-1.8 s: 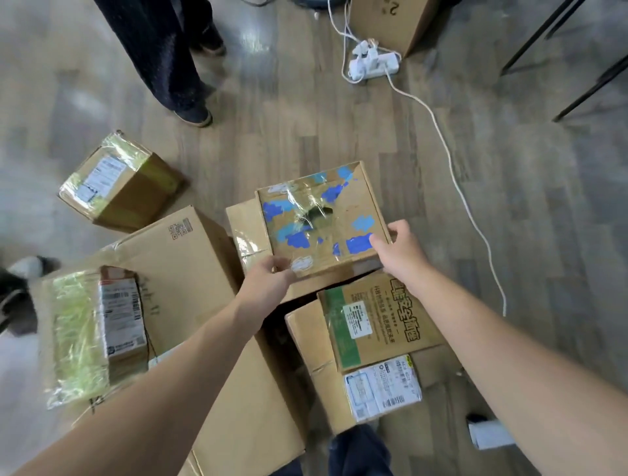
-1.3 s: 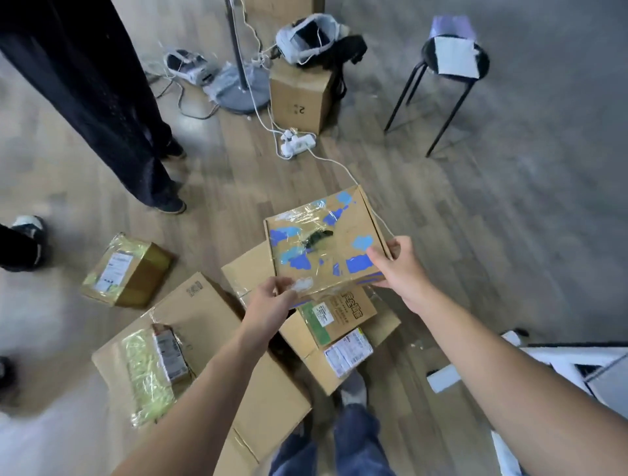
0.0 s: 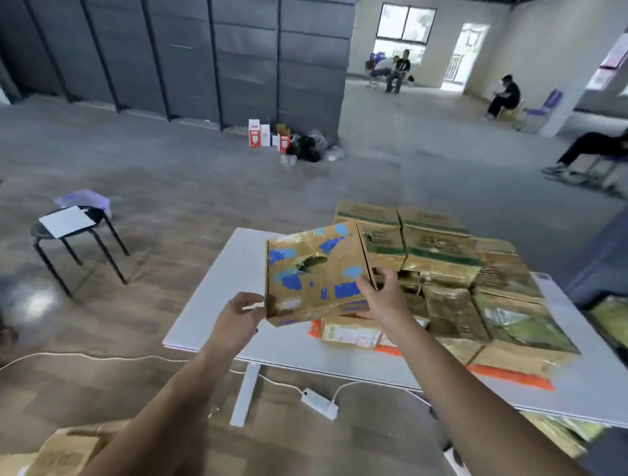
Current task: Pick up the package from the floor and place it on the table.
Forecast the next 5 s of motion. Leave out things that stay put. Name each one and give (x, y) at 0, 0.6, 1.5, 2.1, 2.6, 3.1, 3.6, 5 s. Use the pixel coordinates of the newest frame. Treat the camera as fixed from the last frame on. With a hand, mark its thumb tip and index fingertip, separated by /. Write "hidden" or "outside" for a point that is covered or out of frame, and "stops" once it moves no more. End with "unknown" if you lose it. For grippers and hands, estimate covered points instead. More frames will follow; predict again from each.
flat cardboard box with blue patches: (317, 272) (389, 276) (496, 247) (497, 257) (489, 260) (492, 256) (501, 254) (501, 254)
left hand: (265, 310)/(264, 302) (345, 272)/(341, 263) (493, 244)/(474, 246) (497, 261)/(486, 251) (491, 264)/(487, 252) (499, 262)/(496, 250) (471, 279)/(459, 265) outside
right hand: (358, 276)/(370, 270) (439, 277)/(443, 278) (564, 246)/(554, 256) (549, 257)/(542, 260) (545, 262)/(535, 268) (546, 252)/(543, 244) (490, 256)/(483, 241) (46, 457)/(48, 439)

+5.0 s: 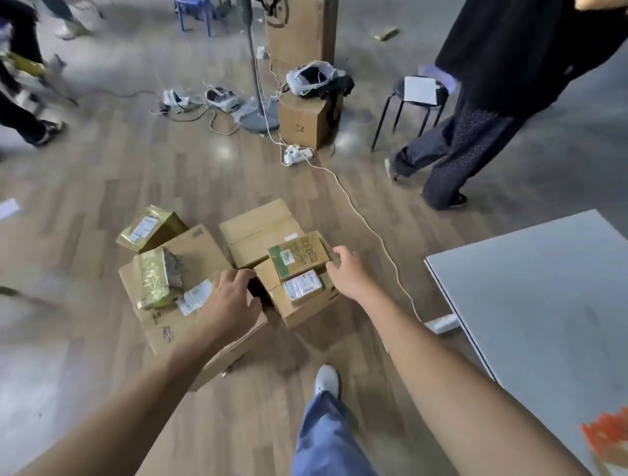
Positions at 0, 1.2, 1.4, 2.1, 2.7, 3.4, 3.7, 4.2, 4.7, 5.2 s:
green-striped cardboard box with white label: (298, 255) (297, 242) (311, 216) (522, 219) outside outside outside outside outside outside
left hand: (258, 295)/(255, 270) (278, 264)/(280, 261) (284, 238)/(288, 234) (425, 204)/(429, 198) outside outside outside outside outside (589, 342)/(564, 310)
right hand: (328, 262)/(333, 250) (319, 243)/(329, 243) (329, 211)/(345, 220) (579, 235)/(602, 257) outside outside outside outside outside outside

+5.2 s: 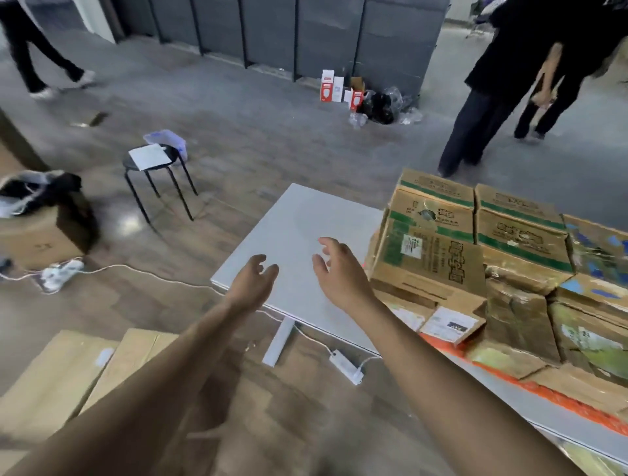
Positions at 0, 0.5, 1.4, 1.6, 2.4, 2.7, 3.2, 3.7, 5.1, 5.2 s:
small box covered by a shipping label: (144, 392) (144, 392) (144, 392) (141, 392) (127, 373) (162, 352) (369, 370) (538, 366) (515, 278) (516, 278)
left hand: (273, 266)/(263, 258) outside (32, 454)/(32, 449) (95, 429)/(94, 424) (80, 395)/(86, 392) (103, 377)/(103, 362) (321, 385)/(319, 358) (502, 366)/(488, 337) (497, 279)/(493, 264) (498, 279)/(493, 264)
right hand: (315, 255)/(319, 240) (75, 357)/(89, 340) (96, 395)/(104, 383) (132, 384)/(139, 372) (127, 357)/(148, 353) (168, 338)/(188, 336) (413, 380)/(424, 373) (587, 396)/(585, 370) (529, 286)/(537, 291) (531, 287)/(545, 284)

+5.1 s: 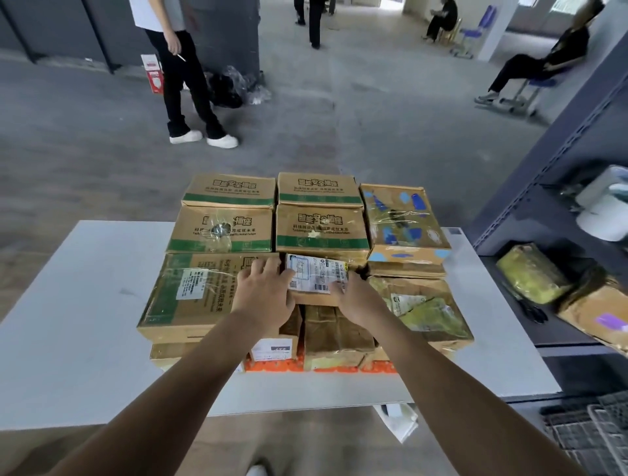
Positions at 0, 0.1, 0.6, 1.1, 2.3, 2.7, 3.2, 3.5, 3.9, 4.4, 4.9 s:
left hand: (294, 288)/(293, 269) (295, 288)/(293, 269) (301, 283)/(299, 264) (194, 365)/(189, 332) unknown
right hand: (332, 280)/(347, 277) (333, 280)/(352, 268) (342, 276)/(347, 264) (220, 305)/(219, 297) unknown

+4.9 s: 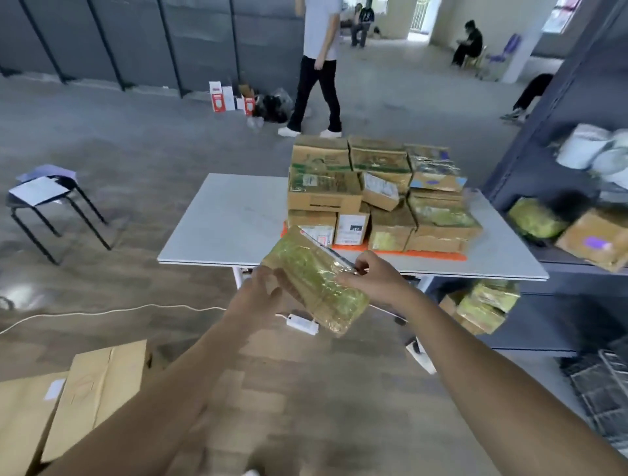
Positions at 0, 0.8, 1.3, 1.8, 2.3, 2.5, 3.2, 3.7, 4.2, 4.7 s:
small box covered by a shipping label: (380, 190) hidden hidden (441, 185) (457, 193) (457, 193) (457, 193) (457, 193) (445, 193) (442, 191)
oblong box wrapped in yellow tape: (316, 280) (377, 182) (363, 172) (399, 170) (416, 175) (410, 177) (389, 185) stops
left hand: (280, 284)/(271, 271) (354, 156)/(349, 164) (344, 149)/(341, 150) (386, 142)/(375, 156) (397, 156)/(394, 164) (386, 155)/(383, 168) (369, 170)/(359, 162) (385, 170)/(379, 162) (423, 203)/(423, 181) (415, 204)/(421, 181)
right hand: (336, 275)/(354, 273) (415, 168)/(411, 177) (388, 198)/(388, 190) (434, 198)/(434, 185) (444, 163)/(441, 172) (429, 166)/(429, 173) (410, 174)/(415, 174) (413, 176)/(414, 172) (444, 210)/(443, 196) (446, 204)/(442, 189)

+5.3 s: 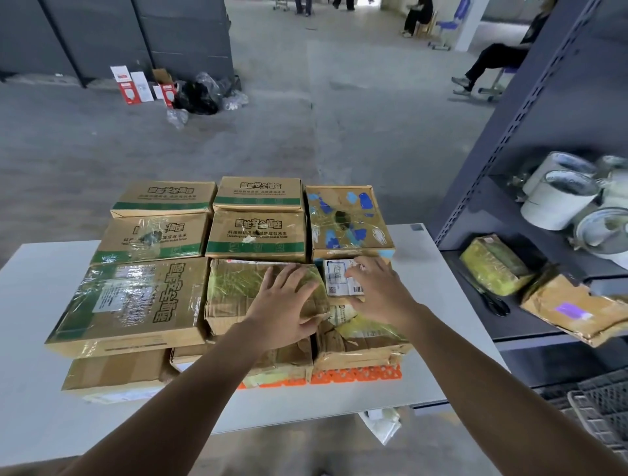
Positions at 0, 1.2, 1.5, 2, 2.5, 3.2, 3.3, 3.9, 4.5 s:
left hand: (321, 316)/(319, 276) (317, 274)/(305, 244) (306, 263)/(298, 242) (275, 217)/(273, 202) (272, 216)/(271, 206) (274, 219)/(271, 216) (280, 215)/(275, 214) (309, 222)/(312, 203) (251, 211)/(248, 193)
right hand: (350, 295)/(346, 274) (355, 258)/(362, 245) (342, 245)/(344, 235) (298, 195)/(302, 192) (271, 176)/(282, 181) (278, 179)/(287, 185) (293, 176)/(301, 184) (318, 187)/(310, 185) (260, 182)/(257, 185)

